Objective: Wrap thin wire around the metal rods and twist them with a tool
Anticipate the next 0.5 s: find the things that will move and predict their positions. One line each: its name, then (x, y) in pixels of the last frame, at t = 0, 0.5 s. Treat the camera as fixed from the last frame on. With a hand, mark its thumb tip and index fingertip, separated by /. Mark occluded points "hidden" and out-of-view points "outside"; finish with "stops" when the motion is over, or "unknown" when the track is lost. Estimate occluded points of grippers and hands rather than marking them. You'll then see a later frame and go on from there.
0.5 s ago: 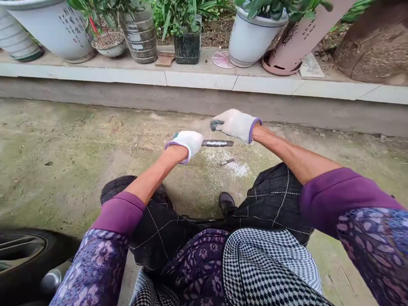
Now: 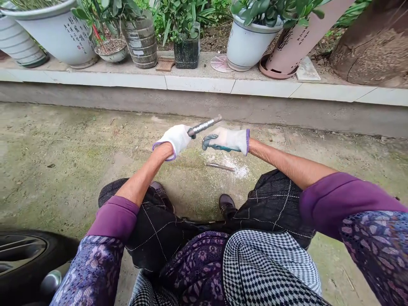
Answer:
metal rod wrapped with thin wire: (201, 128) (208, 147)
left hand: (193, 139)/(192, 139) (193, 150)/(193, 149)
right hand: (206, 146)/(204, 150) (212, 137)/(210, 142)

